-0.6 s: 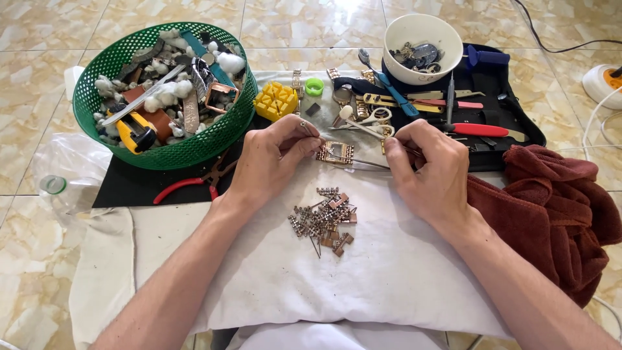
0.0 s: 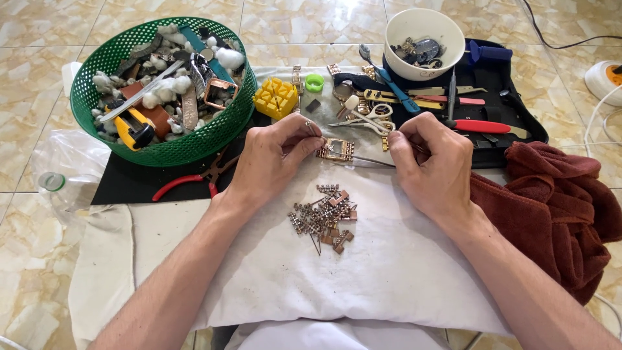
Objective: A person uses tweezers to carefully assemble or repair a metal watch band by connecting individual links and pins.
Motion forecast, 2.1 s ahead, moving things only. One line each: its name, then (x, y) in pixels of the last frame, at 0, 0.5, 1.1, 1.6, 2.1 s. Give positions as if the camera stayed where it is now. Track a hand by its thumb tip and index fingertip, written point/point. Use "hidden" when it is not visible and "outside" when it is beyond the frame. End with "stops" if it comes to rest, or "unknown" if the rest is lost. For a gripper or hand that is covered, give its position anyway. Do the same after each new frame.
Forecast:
cotton-tipped swab stick: (368, 120) (369, 121) (368, 120) (366, 124) (368, 148)
small metal tweezers: (319, 136) (319, 138) (315, 134) (320, 139) (327, 150)
left hand: (317, 139)/(320, 136) (318, 141)/(319, 140) (316, 137)/(318, 133) (317, 141)/(321, 140) (325, 147)/(332, 150)
right hand: (396, 131)/(396, 140) (397, 132)/(396, 141) (397, 131)/(396, 139) (396, 135)/(395, 143) (394, 146)/(394, 157)

